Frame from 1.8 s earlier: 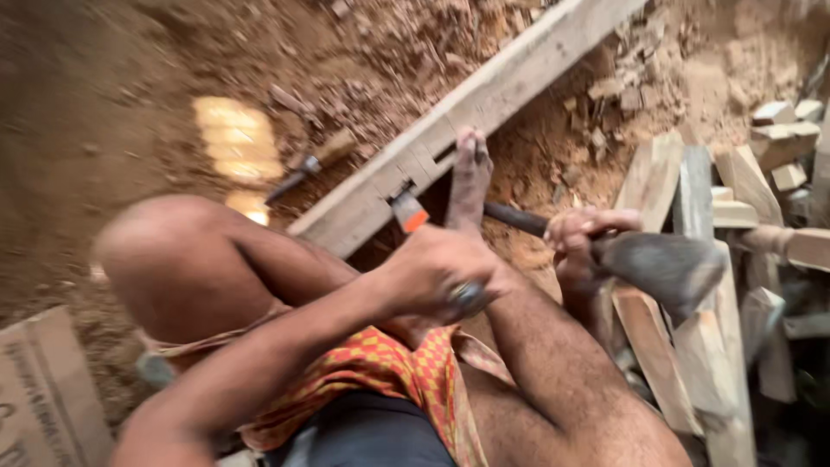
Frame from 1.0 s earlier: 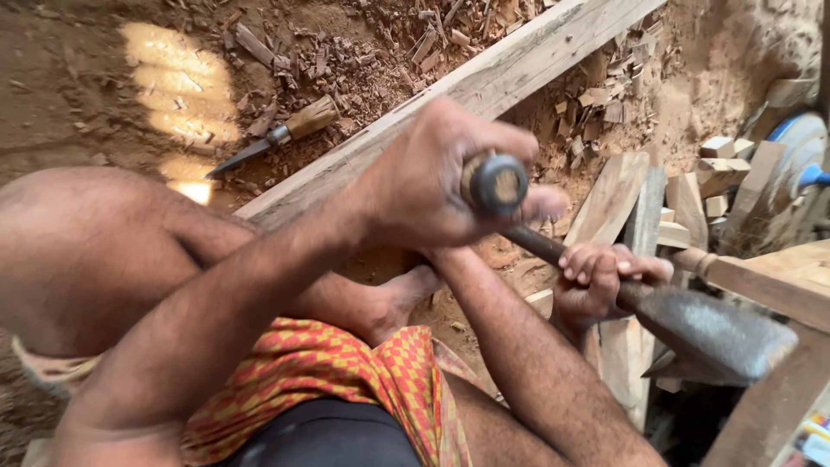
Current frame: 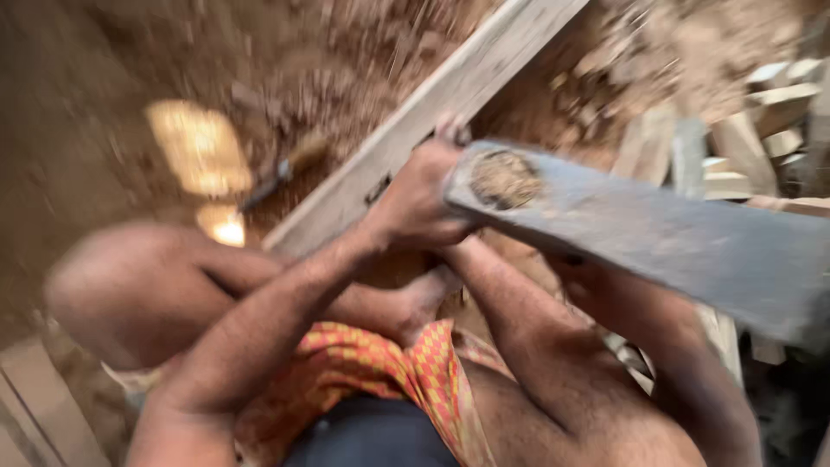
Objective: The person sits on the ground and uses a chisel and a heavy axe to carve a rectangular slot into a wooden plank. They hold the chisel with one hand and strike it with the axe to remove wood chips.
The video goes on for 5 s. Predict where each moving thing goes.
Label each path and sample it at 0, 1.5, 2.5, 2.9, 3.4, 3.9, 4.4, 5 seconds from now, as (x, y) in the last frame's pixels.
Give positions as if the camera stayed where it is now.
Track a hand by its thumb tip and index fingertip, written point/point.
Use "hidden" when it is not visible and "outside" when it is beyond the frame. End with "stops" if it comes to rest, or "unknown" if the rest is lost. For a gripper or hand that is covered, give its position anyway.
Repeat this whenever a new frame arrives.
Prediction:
wide chisel with orange-marked blade and metal-capped handle: hidden (419, 245) (394, 177) (381, 190) (439, 262) (418, 227) (427, 251) (415, 175)
heavy iron axe with dark handle: (597, 233) (566, 231) (585, 219) (588, 217) (598, 209) (565, 203) (592, 214) (664, 237)
left hand: (500, 207)/(480, 196) (403, 161)/(389, 173) (445, 181)/(406, 201) (418, 190)/(395, 198) (471, 263)/(445, 256) (442, 215)/(412, 219) (443, 209)/(416, 213) (491, 209)/(433, 193)
right hand: (410, 188)/(418, 177) (511, 187)/(536, 188) (533, 182)/(553, 186) (533, 181)/(551, 185) (540, 177)/(563, 174) (430, 155)/(435, 115) (423, 137)/(422, 127) (467, 170)/(441, 145)

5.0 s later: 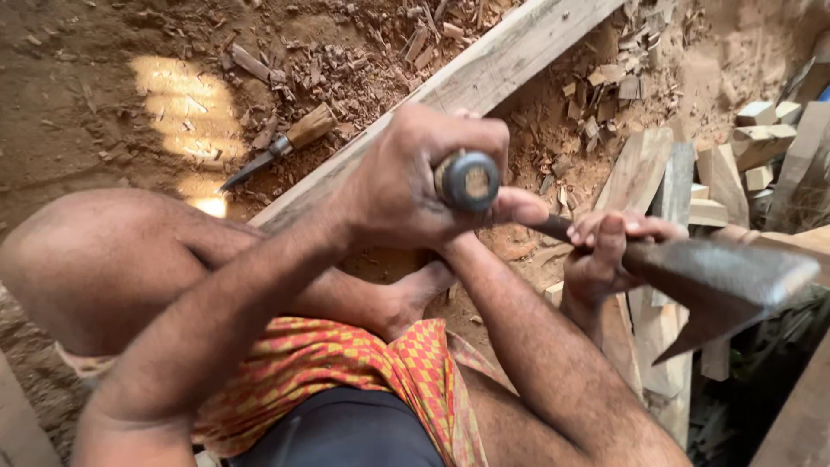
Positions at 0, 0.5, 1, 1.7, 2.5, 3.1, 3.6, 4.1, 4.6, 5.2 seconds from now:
wide chisel with orange-marked blade and metal-capped handle: (460, 182) (444, 157) (502, 180) (460, 202) (448, 66) (228, 106) stops
narrow chisel with wooden handle: (280, 147) (280, 147) (280, 147) (280, 147) hidden hidden (416, 123) (419, 129) (421, 183) (464, 119)
heavy iron axe with dark handle: (661, 262) (669, 281) (679, 269) (570, 188) (603, 230) (612, 234) (609, 239) (614, 270) (604, 247) (553, 253)
left hand: (516, 221)/(455, 196) (530, 203)/(473, 191) (527, 201)/(501, 188) (458, 201)/(450, 191) (435, 112)/(410, 41) (309, 111)/(302, 81) (405, 135)/(415, 91) (442, 141)/(427, 138) (441, 198)/(426, 185) (478, 131)/(463, 137)
right hand: (477, 172)/(453, 142) (479, 159)/(453, 131) (439, 156)/(425, 137) (507, 215)/(522, 187) (551, 192)/(574, 195) (553, 193)/(582, 197) (554, 203)/(579, 208) (447, 143)/(469, 120) (429, 150)/(465, 117) (432, 168)/(444, 136)

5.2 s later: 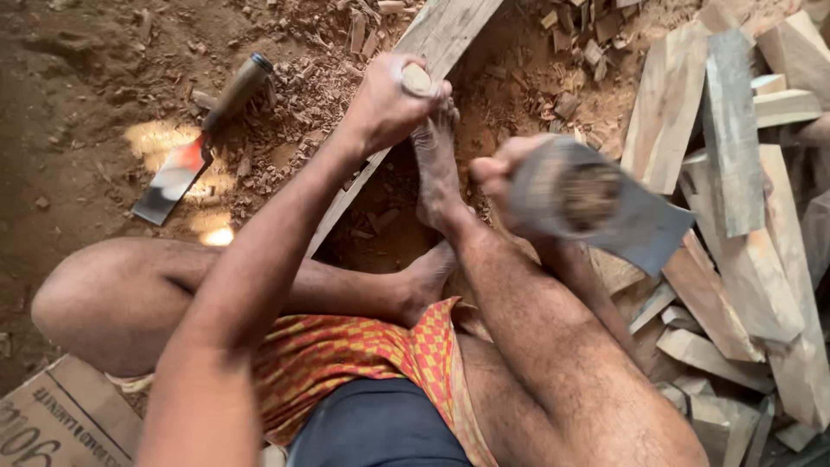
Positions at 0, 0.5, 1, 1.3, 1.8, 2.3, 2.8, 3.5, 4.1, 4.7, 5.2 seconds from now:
narrow chisel with wooden handle: (414, 86) (323, 136) (364, 132) (391, 127) (403, 140) (368, 138) (425, 107) (364, 116) (401, 152) (441, 109) (451, 99)
heavy iron axe with dark handle: (577, 201) (606, 221) (663, 203) (723, 140) (761, 166) (649, 169) (648, 224) (655, 224) (666, 203) (646, 170) (692, 196)
left hand: (443, 93)/(431, 104) (389, 137)/(361, 140) (431, 145)/(415, 144) (456, 140)/(442, 128) (458, 150)/(443, 137) (428, 126)/(424, 128) (469, 90)/(446, 114) (432, 131)/(414, 114) (452, 170)/(436, 150) (480, 123)/(475, 104) (475, 105)/(470, 99)
right hand: (420, 145)/(430, 109) (416, 145)/(424, 92) (424, 128)/(415, 125) (437, 138)/(421, 139) (450, 126)/(433, 124) (436, 126)/(427, 117) (415, 170)/(425, 133) (443, 113)/(440, 92) (439, 122)/(416, 123) (435, 118)/(417, 121) (432, 114)/(410, 118)

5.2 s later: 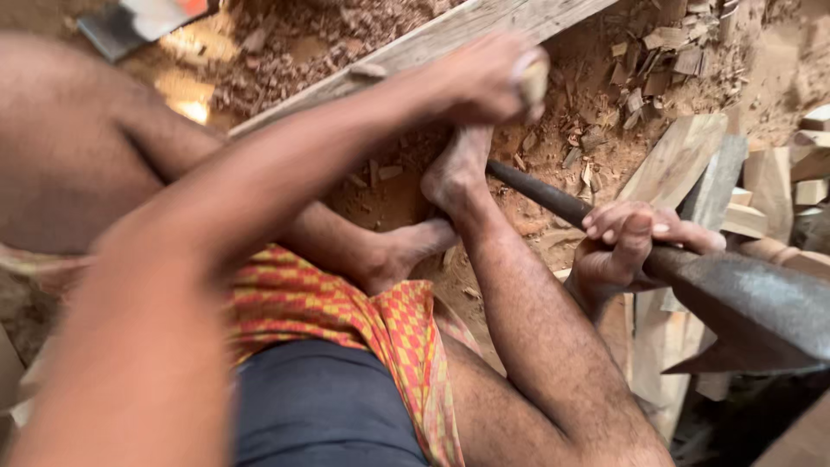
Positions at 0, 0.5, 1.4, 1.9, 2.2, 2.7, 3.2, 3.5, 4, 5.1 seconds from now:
narrow chisel with wooden handle: (528, 80) (519, 51) (454, 83) (513, 106) (513, 94) (487, 80) (482, 63) (476, 56) (361, 151) (506, 97)
heavy iron axe with dark handle: (687, 272) (683, 273) (687, 312) (708, 270) (634, 114) (759, 183) (811, 190) (547, 68) (581, 235) (689, 172)
left hand: (528, 100)/(524, 91) (517, 74)/(517, 73) (486, 111)/(470, 117) (537, 142)/(498, 130) (514, 122)/(504, 119) (510, 109)/(499, 97) (502, 96)/(483, 86) (478, 97)/(468, 90) (425, 172)/(403, 157) (528, 123)/(509, 106)
right hand: (488, 88)/(452, 81) (494, 82)/(455, 76) (454, 94)/(442, 91) (450, 98)/(437, 93) (438, 103)/(427, 97) (463, 109)/(456, 103) (724, 153)/(754, 129) (532, 108)/(535, 113) (469, 108)/(480, 52) (466, 111)/(468, 98)

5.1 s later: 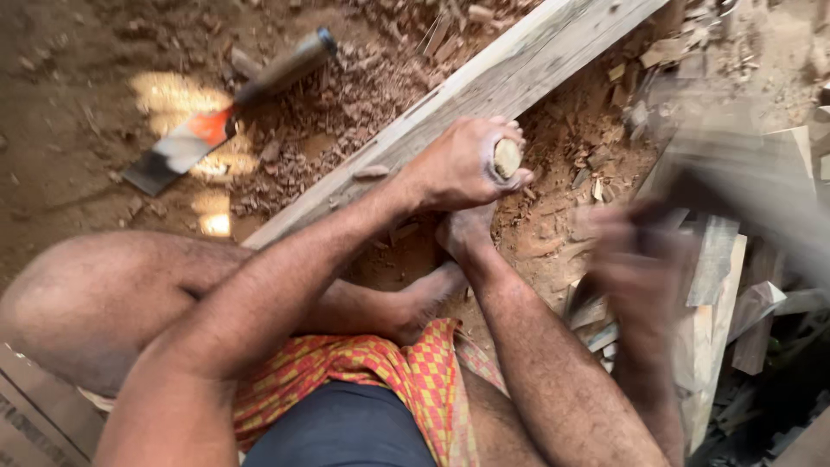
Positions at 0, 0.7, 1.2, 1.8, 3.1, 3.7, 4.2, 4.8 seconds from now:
narrow chisel with wooden handle: (503, 158) (468, 164) (472, 152) (376, 246) (266, 164) (281, 151) (406, 193) (424, 227)
heavy iron axe with dark handle: (687, 201) (523, 151) (704, 201) (660, 266) (636, 272) (656, 284) (659, 284) (640, 257)
left hand: (526, 182)/(507, 164) (491, 186)/(481, 178) (483, 180)/(472, 173) (437, 237)/(407, 240) (378, 189)/(370, 77) (393, 176)/(374, 127) (459, 213)/(428, 207) (466, 239)/(432, 231)
right hand: (468, 162)/(467, 141) (477, 158)/(484, 135) (492, 165)/(509, 144) (590, 216)/(618, 230) (565, 227)/(593, 233) (576, 241)/(604, 243) (463, 149)/(495, 109) (471, 150)/(495, 119)

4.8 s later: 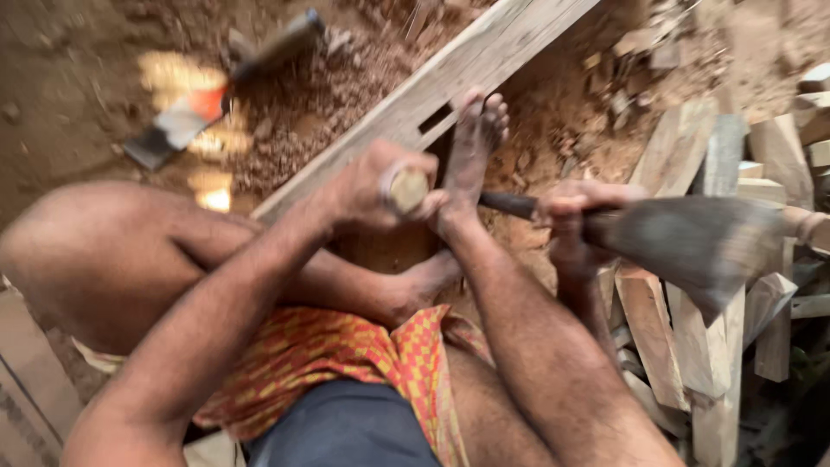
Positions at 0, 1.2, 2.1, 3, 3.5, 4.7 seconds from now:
narrow chisel with wooden handle: (406, 189) (329, 194) (364, 177) (407, 159) (383, 152) hidden
heavy iron axe with dark handle: (629, 230) (459, 173) (624, 213) (639, 240) (482, 166) (573, 214)
left hand: (446, 199)/(415, 194) (450, 316)/(440, 308) (324, 252)/(309, 181) (437, 184)/(411, 171) (413, 167)/(411, 150) (451, 139)/(434, 141)
right hand: (457, 140)/(476, 104) (459, 94)/(503, 61) (436, 131)/(480, 96) (575, 202)/(596, 192) (483, 161)/(486, 161) (449, 124)/(460, 97)

